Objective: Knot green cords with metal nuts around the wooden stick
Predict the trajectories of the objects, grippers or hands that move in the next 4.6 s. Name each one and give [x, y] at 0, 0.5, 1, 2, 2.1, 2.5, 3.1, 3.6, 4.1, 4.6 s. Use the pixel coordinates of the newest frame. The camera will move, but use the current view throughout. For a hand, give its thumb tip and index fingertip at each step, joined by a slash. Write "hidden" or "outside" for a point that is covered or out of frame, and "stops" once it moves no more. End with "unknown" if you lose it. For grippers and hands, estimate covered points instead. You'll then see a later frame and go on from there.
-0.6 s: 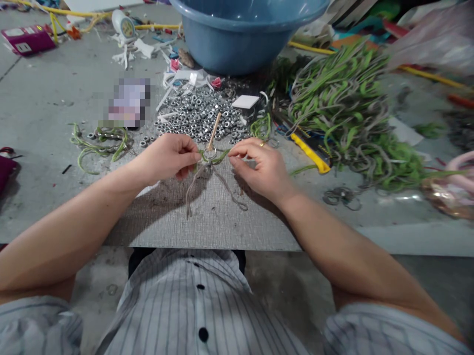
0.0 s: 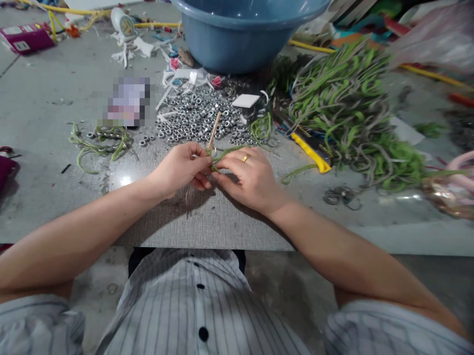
left hand: [210, 159]/[206, 162] [202, 154]/[204, 143] [210, 167]/[216, 169] [214, 167]/[212, 174] [211, 165]/[212, 171] [205, 168]/[209, 171] [196, 168]/[195, 173] [199, 169]/[201, 172] [199, 172]/[202, 168] [206, 176]/[204, 169]
right hand: [210, 176]/[213, 173] [222, 169]/[220, 174] [222, 169]/[221, 174] [218, 164]/[226, 176] [217, 164]/[223, 176] [215, 170]/[216, 175] [213, 172]/[211, 175] [212, 171]/[209, 174] [212, 170]/[210, 175] [214, 171]/[214, 176]

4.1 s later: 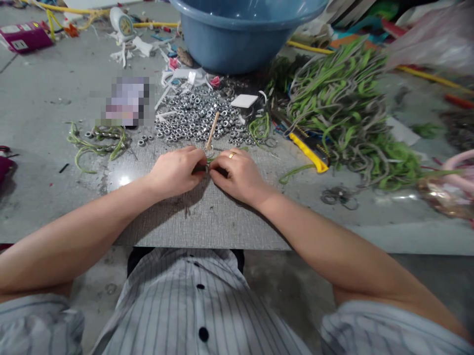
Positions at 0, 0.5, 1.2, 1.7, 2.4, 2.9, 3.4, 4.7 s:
green and grey knotted cords with metal nuts: [209, 165] [210, 163] [212, 163] [212, 163] [212, 163] [217, 159] stops
left hand: [198, 171]/[200, 167] [204, 175]/[202, 169] [201, 175]/[200, 171] [201, 176]/[199, 172] [201, 175]/[199, 171] [211, 169]/[205, 165] [205, 166]/[204, 171] [211, 168]/[204, 181]
right hand: [210, 170]/[208, 174] [212, 171]/[212, 175] [220, 166]/[221, 170] [228, 162]/[226, 166] [239, 153]/[236, 155] [223, 148]/[231, 151] [215, 159]/[221, 160] [215, 170]/[204, 170]

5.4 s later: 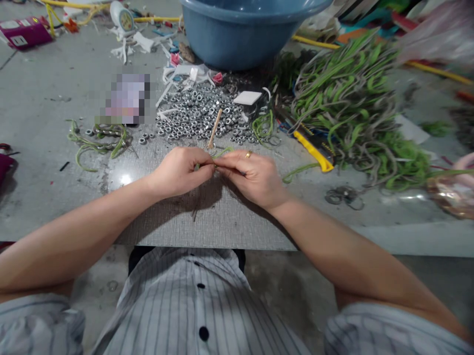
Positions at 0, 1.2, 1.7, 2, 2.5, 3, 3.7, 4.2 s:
green and grey knotted cords with metal nuts: [217, 158] [217, 159] [213, 162] [210, 165] [209, 165] [208, 163] [214, 160] [213, 161]
left hand: [210, 166]/[204, 180] [209, 168]/[204, 177] [203, 171]/[205, 175] [196, 171]/[201, 174] [197, 172]/[201, 174] [195, 171]/[201, 173] [213, 161]/[201, 176] [207, 164]/[204, 171]
right hand: [219, 167]/[207, 168] [216, 173]/[208, 149] [213, 173]/[210, 175] [216, 173]/[212, 176] [215, 174]/[212, 177] [214, 173]/[211, 176] [217, 169]/[212, 172] [215, 168]/[209, 169]

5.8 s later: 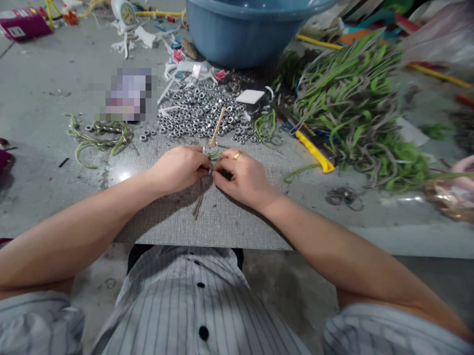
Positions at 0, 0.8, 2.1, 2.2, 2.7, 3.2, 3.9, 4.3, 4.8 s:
left hand: [202, 169]/[204, 172] [200, 172]/[201, 177] [200, 173]/[200, 172] [201, 172]/[199, 174] [198, 168]/[195, 176] [176, 167]/[173, 171] [189, 152]/[199, 153] [202, 172]/[206, 166] [209, 174]/[204, 167]
right hand: [214, 171]/[213, 177] [212, 175]/[209, 170] [233, 164]/[225, 171] [230, 164]/[221, 168] [224, 168]/[219, 173] [231, 169]/[228, 173] [220, 168]/[209, 165] [219, 170]/[212, 172] [217, 171]/[212, 173]

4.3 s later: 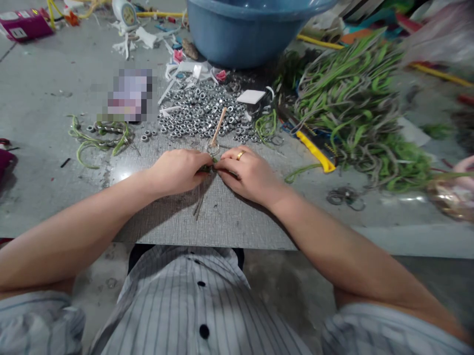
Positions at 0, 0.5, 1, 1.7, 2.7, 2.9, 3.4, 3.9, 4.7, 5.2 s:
left hand: [203, 172]/[207, 166] [210, 174]/[205, 166] [207, 175]/[201, 172] [208, 174]/[209, 168] [206, 174]/[202, 170] [205, 174]/[205, 171] [206, 172]/[208, 169] [206, 170]/[206, 168] [206, 170]/[207, 167] [200, 159]/[206, 162]
right hand: [220, 170]/[213, 172] [218, 171]/[213, 173] [217, 171]/[212, 171] [222, 191]/[214, 192] [214, 164]/[213, 167] [217, 165]/[211, 167] [216, 172]/[216, 174] [215, 168]/[214, 172] [215, 195]/[209, 152] [210, 187]/[200, 187]

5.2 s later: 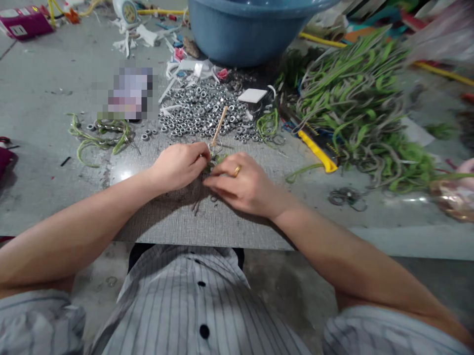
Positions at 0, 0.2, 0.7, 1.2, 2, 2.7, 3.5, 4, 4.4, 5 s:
left hand: [200, 158]/[207, 162] [199, 160]/[207, 162] [213, 162]/[217, 159] [215, 161]/[215, 165] [205, 165]/[209, 169] [207, 169]/[209, 175] [197, 163]/[208, 168] [194, 167]/[202, 171] [196, 164]/[199, 168] [194, 160]/[194, 164]
right hand: [211, 187]/[200, 187] [199, 199]/[199, 203] [229, 153]/[228, 157] [225, 157]/[226, 160] [214, 175]/[214, 174] [217, 173]/[213, 170] [214, 180]/[211, 185] [215, 179]/[210, 178] [214, 190]/[216, 196] [214, 209]/[215, 212]

